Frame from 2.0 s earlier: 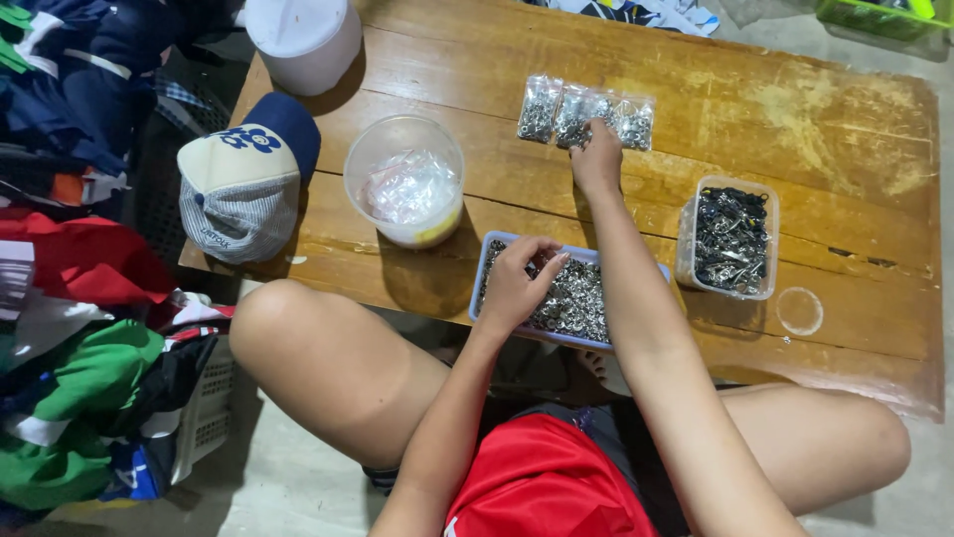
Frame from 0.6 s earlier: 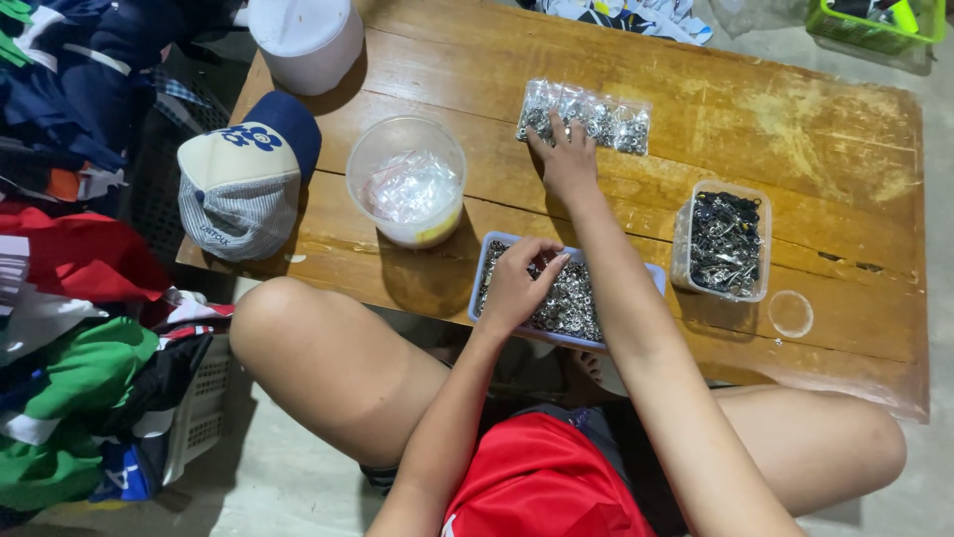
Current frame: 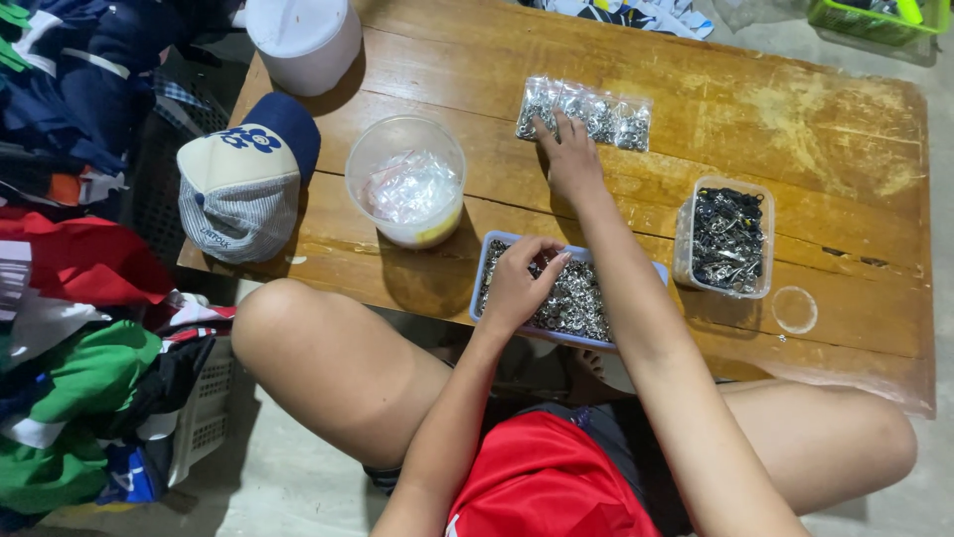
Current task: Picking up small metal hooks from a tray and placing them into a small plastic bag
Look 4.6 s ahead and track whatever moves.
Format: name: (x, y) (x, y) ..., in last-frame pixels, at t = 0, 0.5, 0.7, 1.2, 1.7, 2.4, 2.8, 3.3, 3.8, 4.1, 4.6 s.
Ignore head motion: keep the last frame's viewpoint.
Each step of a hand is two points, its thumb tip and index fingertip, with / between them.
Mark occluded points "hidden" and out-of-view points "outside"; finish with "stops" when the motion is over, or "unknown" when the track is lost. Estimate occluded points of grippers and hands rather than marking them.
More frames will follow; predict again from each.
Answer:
small clear plastic bag: hidden hidden hidden hidden (395, 165) (578, 283) (609, 269) (610, 278) (583, 279) (598, 298) (594, 307)
left hand: (569, 255)/(564, 247) (573, 255)/(569, 251) (551, 240)/(544, 232) (415, 191)/(413, 155) (414, 165)/(403, 163) (572, 270)/(559, 256) (600, 301)/(597, 289) (590, 300)/(591, 294) (601, 309)/(596, 307) (617, 319)/(618, 282) (608, 327)/(615, 282)
right hand: (556, 162)/(535, 121) (630, 188)/(628, 160) (676, 220)/(672, 192) (665, 252)/(660, 220) (653, 263)/(650, 241) (591, 307)/(585, 303) (600, 288)/(604, 294) (591, 299)/(600, 304) (599, 292)/(598, 287) (606, 296)/(599, 289) (601, 310)/(593, 296)

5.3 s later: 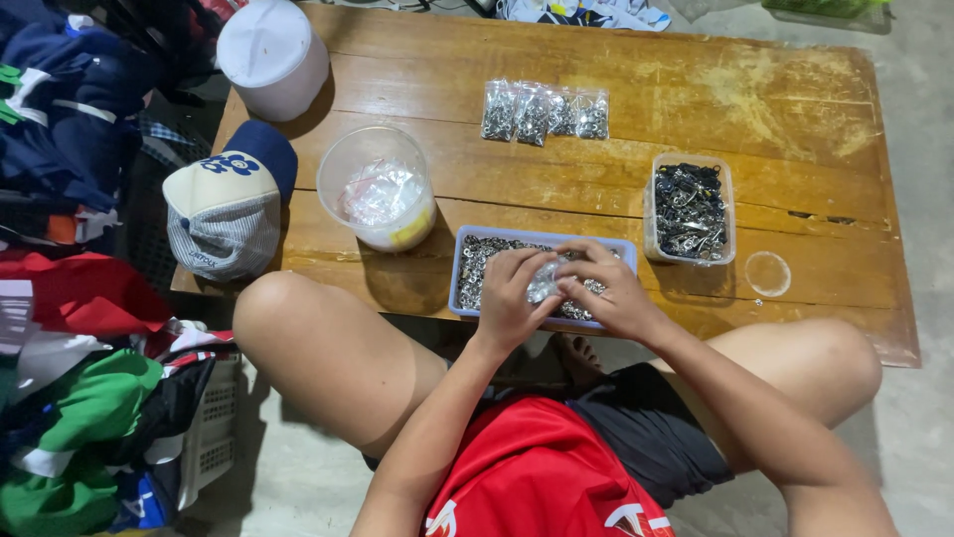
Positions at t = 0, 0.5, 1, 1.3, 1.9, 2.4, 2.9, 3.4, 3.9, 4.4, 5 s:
small clear plastic bag: (546, 282) (545, 290) (546, 283) (548, 271) (565, 261) (562, 263) (549, 296) (547, 295) (519, 269) (513, 255) (521, 259)
left hand: (568, 293)/(553, 255) (562, 294)/(558, 286) (559, 293)/(556, 265) (562, 287)/(552, 243) (556, 270)/(551, 259) (553, 274)/(551, 255) (579, 314)/(574, 274) (573, 312)/(571, 269) (546, 274)/(543, 242) (512, 253)/(532, 232) (532, 264)/(532, 238)
right hand: (560, 281)/(555, 280) (547, 298)/(549, 300) (555, 288)/(553, 293) (566, 277)/(558, 279) (590, 260)/(578, 261) (590, 266)/(582, 262) (570, 279)/(560, 288) (574, 274)/(564, 283) (574, 270)/(562, 245) (554, 299)/(545, 278) (567, 294)/(556, 292)

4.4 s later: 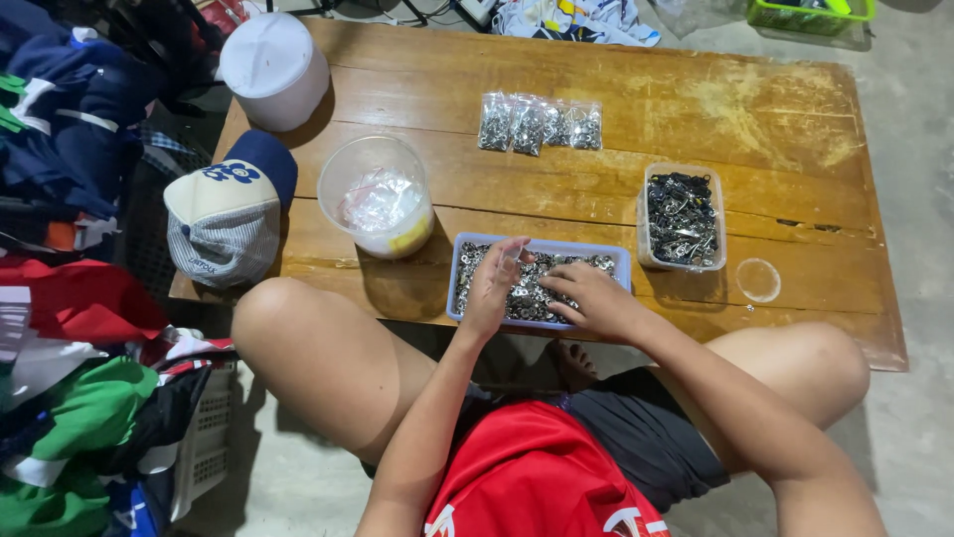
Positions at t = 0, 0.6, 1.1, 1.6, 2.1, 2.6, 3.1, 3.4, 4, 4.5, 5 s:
small clear plastic bag: (510, 260) (518, 263) (522, 270) (542, 280) (544, 284) (543, 285) (539, 284) (542, 290) (558, 271) (557, 273) (555, 283)
left hand: (508, 256)/(528, 237) (528, 268)/(528, 242) (551, 282)/(526, 236) (566, 294)/(550, 254) (566, 299)/(553, 258) (565, 301)/(555, 260) (563, 293)/(551, 256) (565, 297)/(563, 265) (563, 294)/(560, 268) (563, 300)/(559, 280) (572, 315)/(569, 277)
right hand: (550, 304)/(541, 283) (563, 299)/(551, 297) (566, 284)/(555, 285) (577, 265)/(567, 260) (561, 277)/(550, 274) (560, 281)/(555, 279) (566, 281)/(550, 283) (559, 293)/(557, 289) (579, 267)/(578, 269) (577, 271)/(573, 271) (570, 285)/(561, 285)

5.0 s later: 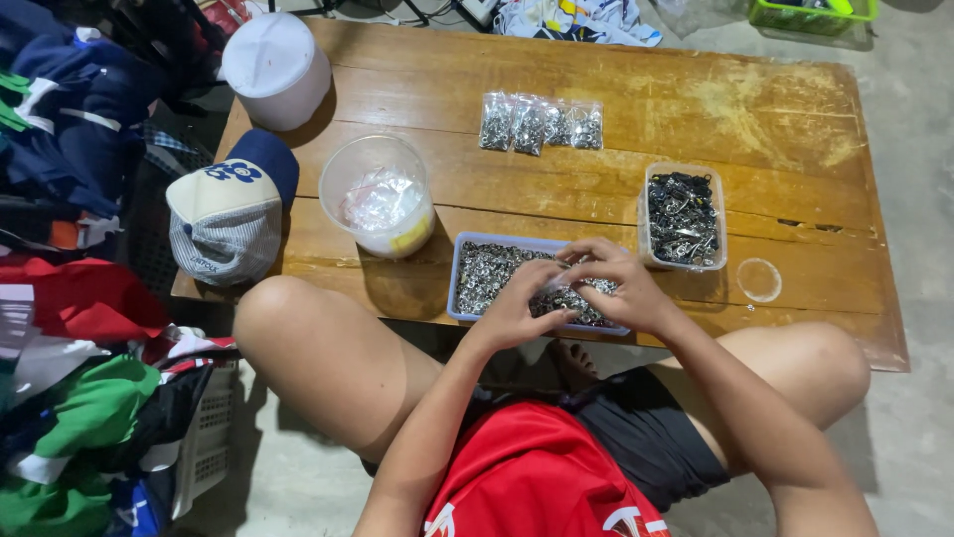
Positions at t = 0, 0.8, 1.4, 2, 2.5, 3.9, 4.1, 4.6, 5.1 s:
small clear plastic bag: (556, 282) (553, 283) (517, 263) (522, 267) (523, 266) (544, 275) (516, 273) (500, 268) (513, 260)
pinch of small metal hooks: hidden hidden hidden hidden (563, 292) (550, 273) (519, 288) (500, 283) (510, 282)
left hand: (573, 315)/(570, 276) (564, 309)/(559, 271) (547, 273)/(518, 232) (545, 269)/(523, 246) (548, 274)/(524, 244) (567, 289)/(549, 258) (521, 255)/(519, 241) (466, 237)/(505, 224) (505, 254)/(519, 227)
right hand: (571, 284)/(562, 284) (572, 293)/(552, 280) (554, 302)/(545, 279) (562, 300)/(558, 298) (567, 297)/(558, 296) (569, 270)/(563, 267) (562, 275)/(557, 261) (564, 302)/(552, 293) (567, 298)/(568, 300)

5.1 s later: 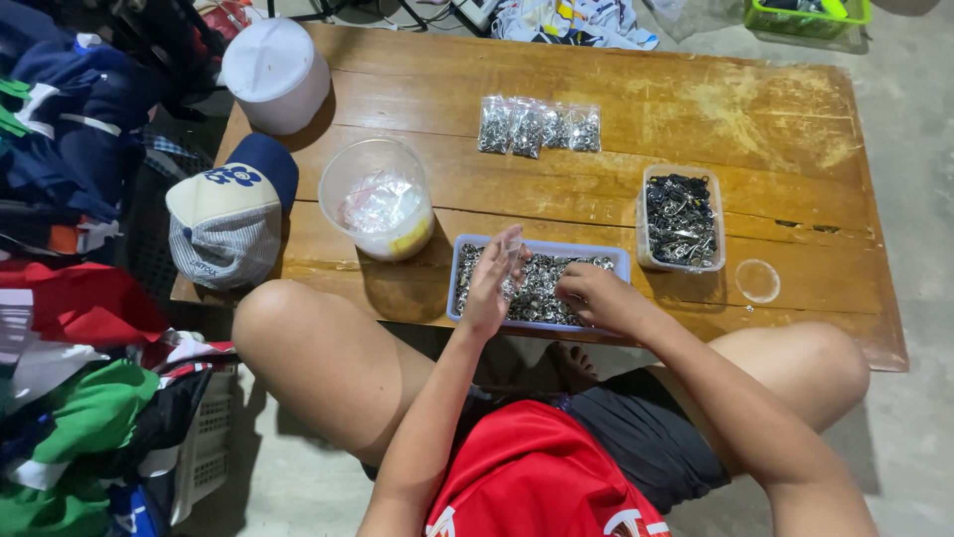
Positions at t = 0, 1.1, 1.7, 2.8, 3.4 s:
small clear plastic bag: (511, 261) (519, 265) (521, 269) (538, 279) (546, 283)
left hand: (503, 255)/(518, 229) (543, 275)/(515, 222) (547, 274)/(524, 227) (562, 288)/(552, 242) (565, 298)/(558, 252)
right hand: (566, 299)/(566, 301) (558, 291)/(553, 284) (557, 290)/(549, 284) (579, 260)/(571, 259) (559, 269)/(558, 266)

